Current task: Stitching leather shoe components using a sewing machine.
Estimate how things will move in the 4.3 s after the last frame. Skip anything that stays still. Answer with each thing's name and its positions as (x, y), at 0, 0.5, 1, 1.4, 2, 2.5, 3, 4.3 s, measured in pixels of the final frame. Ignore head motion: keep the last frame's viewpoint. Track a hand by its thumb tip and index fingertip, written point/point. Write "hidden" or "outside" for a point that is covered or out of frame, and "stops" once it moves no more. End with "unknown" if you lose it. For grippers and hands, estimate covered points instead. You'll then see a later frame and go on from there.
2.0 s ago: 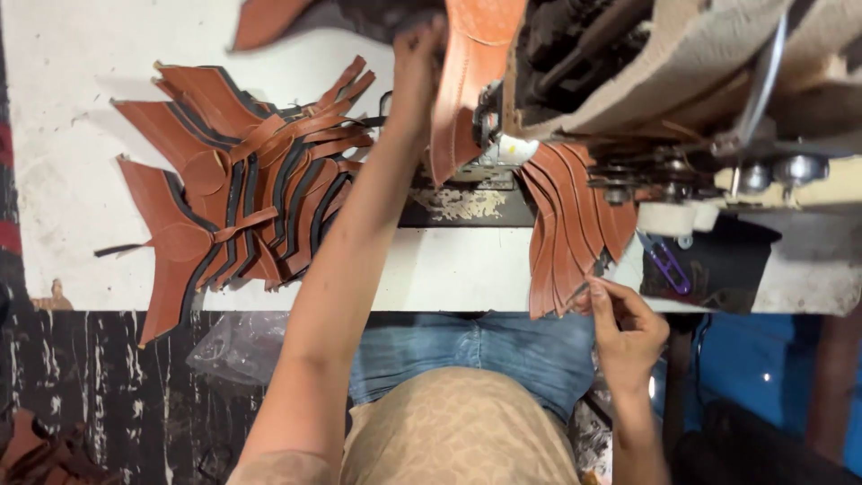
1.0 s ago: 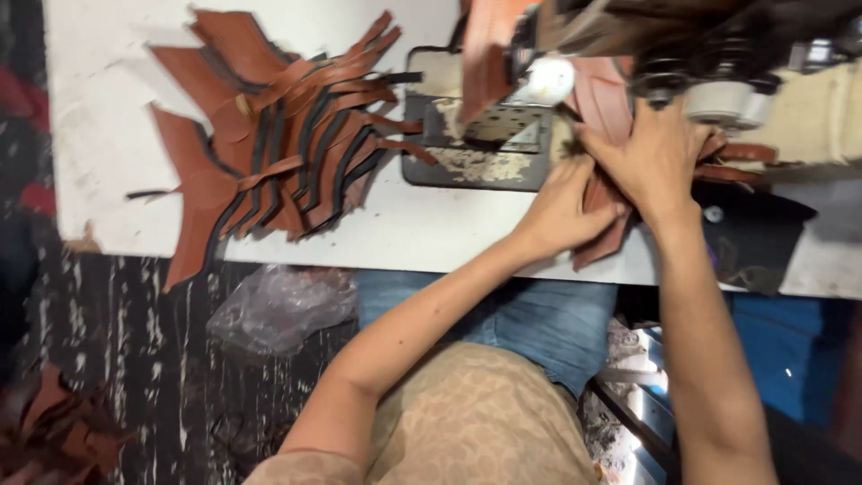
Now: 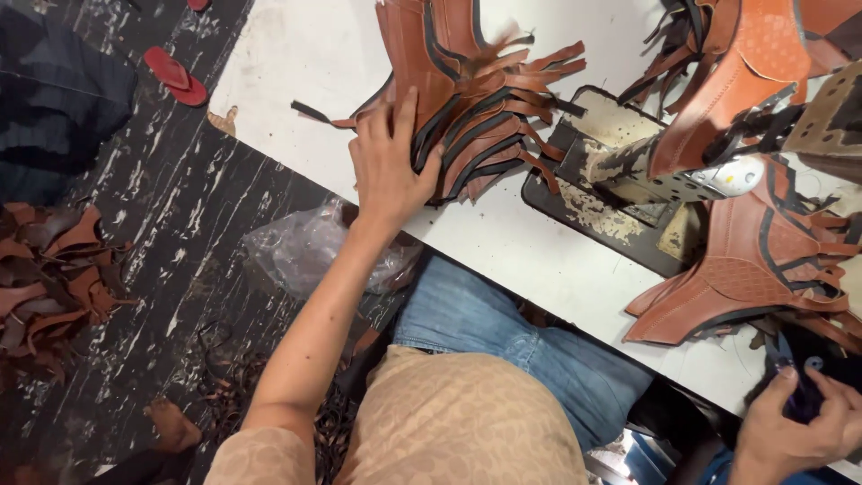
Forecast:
bunch of brown leather shoe uppers: (411, 115) (332, 76) (257, 83) (459, 208) (426, 77) (453, 67) stops
brown leather shoe upper: (738, 279) (738, 279) (738, 279) (738, 279) (715, 274) (636, 268) (655, 244) (712, 125)
left hand: (436, 149)/(402, 92) (343, 109)/(330, 52) (303, 154)/(276, 120) (442, 265)/(445, 168) (431, 129)/(397, 78) (643, 217)/(639, 151) (678, 166)/(715, 138) (725, 106)/(741, 89)
right hand: (780, 388)/(795, 384) (650, 251)/(656, 244) (399, 180)/(425, 139) (549, 214)/(542, 244) (691, 257)/(773, 237) (668, 252)/(722, 205) (690, 194)/(698, 176) (687, 205)/(690, 189)

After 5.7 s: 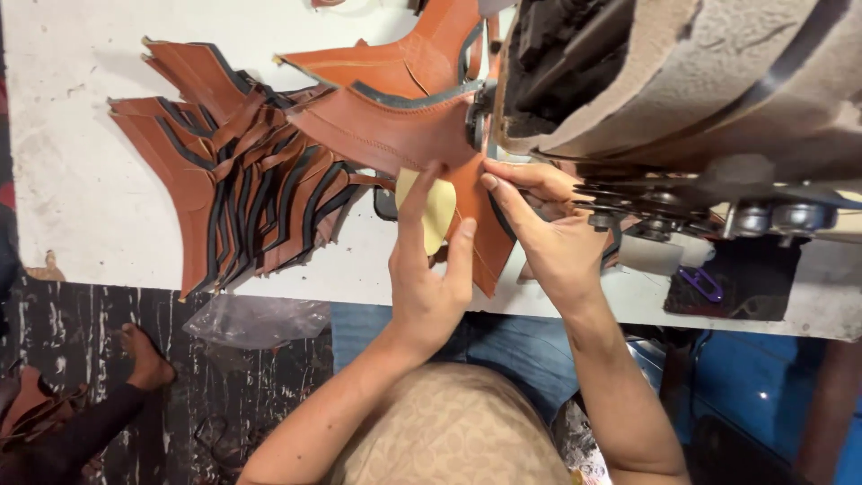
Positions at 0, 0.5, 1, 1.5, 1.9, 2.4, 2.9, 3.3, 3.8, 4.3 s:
brown leather shoe upper: (444, 155) (460, 92) (505, 42) (499, 40) (499, 40) hidden hidden hidden hidden hidden
brown leather shoe upper: hidden hidden hidden (505, 267) (506, 254) (483, 205) (471, 165) (491, 123) (445, 122) (446, 153)
left hand: (460, 221)/(436, 171) (461, 234)/(428, 175) (463, 166)/(454, 96) (480, 226)/(453, 169) (470, 187)/(472, 135) (460, 241)/(455, 227) (444, 156)/(458, 131) (487, 102)/(486, 87) (435, 138)/(438, 132) (441, 191)/(441, 184)
right hand: (500, 186)/(495, 164) (507, 184)/(503, 162) (540, 221)/(568, 180) (515, 220)/(527, 179) (512, 188)/(514, 166) (514, 188)/(510, 167) (510, 186)/(506, 166) (515, 200)/(518, 180) (545, 195)/(529, 164) (505, 189)/(504, 166)

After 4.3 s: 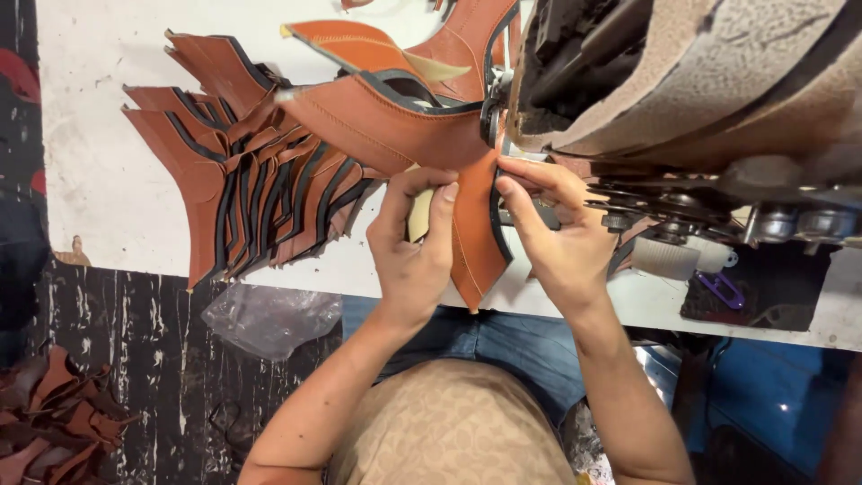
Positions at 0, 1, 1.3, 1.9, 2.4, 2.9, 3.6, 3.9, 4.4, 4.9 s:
brown leather shoe upper: (451, 148) (503, 45) (503, 26) (500, 36) (500, 36) hidden hidden hidden hidden hidden
brown leather shoe upper: hidden hidden (611, 271) (502, 257) (500, 237) (480, 194) (489, 121) (473, 115) (457, 147) (458, 147)
left hand: (446, 187)/(446, 180) (467, 188)/(448, 110) (464, 170)/(456, 109) (477, 201)/(469, 150) (476, 174)/(475, 123) (448, 220)/(452, 200) (457, 95)/(471, 82) (437, 107)/(441, 99) (437, 182)/(443, 170) (478, 224)/(441, 169)
right hand: (510, 184)/(510, 161) (598, 189)/(598, 185) (591, 209)/(603, 203) (522, 193)/(535, 161) (514, 183)/(512, 160) (516, 184)/(510, 162) (513, 194)/(514, 170) (544, 193)/(530, 159) (541, 183)/(535, 159) (507, 187)/(504, 162)

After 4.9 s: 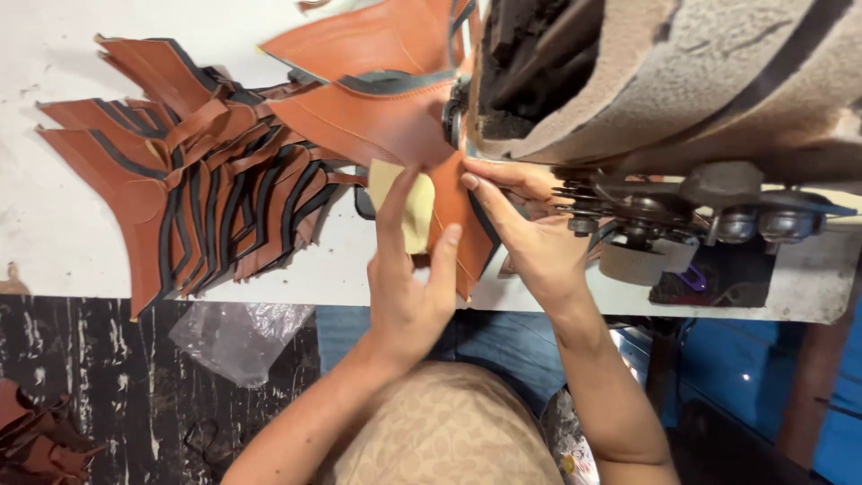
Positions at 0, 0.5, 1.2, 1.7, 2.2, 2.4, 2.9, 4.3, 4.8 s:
brown leather shoe upper: (424, 148) (452, 63) (467, 20) (467, 20) hidden hidden hidden hidden hidden
brown leather shoe upper: hidden hidden (480, 243) (480, 251) (463, 207) (462, 201) (452, 149) (422, 151) (442, 79)
left hand: (451, 226)/(409, 172) (443, 228)/(410, 159) (453, 234)/(424, 176) (447, 189)/(449, 141) (461, 235)/(438, 234) (427, 226)/(432, 198) (414, 141)/(444, 103) (452, 238)/(399, 178) (436, 223)/(402, 156)
right hand: (480, 186)/(476, 160) (526, 177)/(511, 174) (499, 228)/(540, 193) (491, 180)/(490, 157) (489, 180)/(486, 158) (489, 181)/(485, 157) (492, 178)/(482, 157) (478, 185)/(475, 163) (519, 166)/(515, 153)

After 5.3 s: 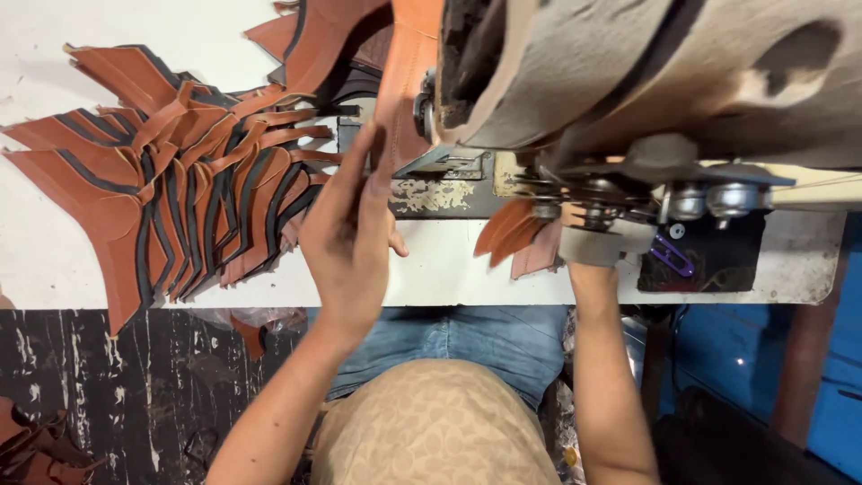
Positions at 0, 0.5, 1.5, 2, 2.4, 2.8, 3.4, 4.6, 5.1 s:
brown leather shoe upper: (412, 40) (433, 48) (433, 48) (433, 48) hidden hidden hidden hidden hidden
brown leather shoe upper: (519, 226) (500, 222) (460, 280) (447, 233) (434, 214) (421, 157) (414, 115) (417, 132) (422, 72)
left hand: (389, 191)/(371, 130) (458, 264)/(447, 229) (423, 242)/(417, 191) (437, 213)/(420, 211) (406, 242)/(405, 213) (390, 149)/(394, 123) (386, 106)/(390, 93) (439, 256)/(384, 192) (410, 207)/(383, 137)
right hand: (568, 197)/(581, 178) (484, 198)/(523, 155) (469, 203)/(471, 170) (462, 189)/(457, 166) (465, 191)/(458, 166) (464, 183)/(450, 166) (489, 197)/(487, 173) (469, 190)/(463, 170) (592, 203)/(602, 208)

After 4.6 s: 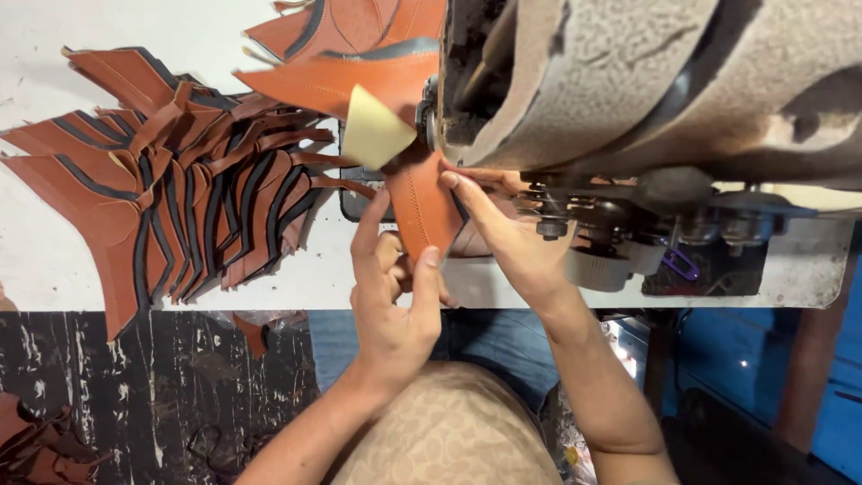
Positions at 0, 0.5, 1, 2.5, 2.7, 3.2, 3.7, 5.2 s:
brown leather shoe upper: (408, 128) (410, 65) (413, 53) hidden hidden hidden hidden hidden
brown leather shoe upper: hidden (515, 239) (457, 256) (413, 157) (411, 129) (387, 109) (393, 154) (412, 39)
left hand: (433, 254)/(375, 190) (402, 204)/(373, 134) (413, 223)/(396, 176) (378, 152)/(378, 128) (387, 112)/(383, 91) (353, 111)/(358, 96) (389, 202)/(388, 195) (413, 216)/(384, 148)
right hand: (463, 187)/(458, 166) (593, 198)/(604, 203) (528, 213)/(523, 190) (460, 179)/(446, 167) (454, 188)/(444, 171) (474, 183)/(465, 157) (458, 182)/(459, 159) (522, 231)/(567, 182)

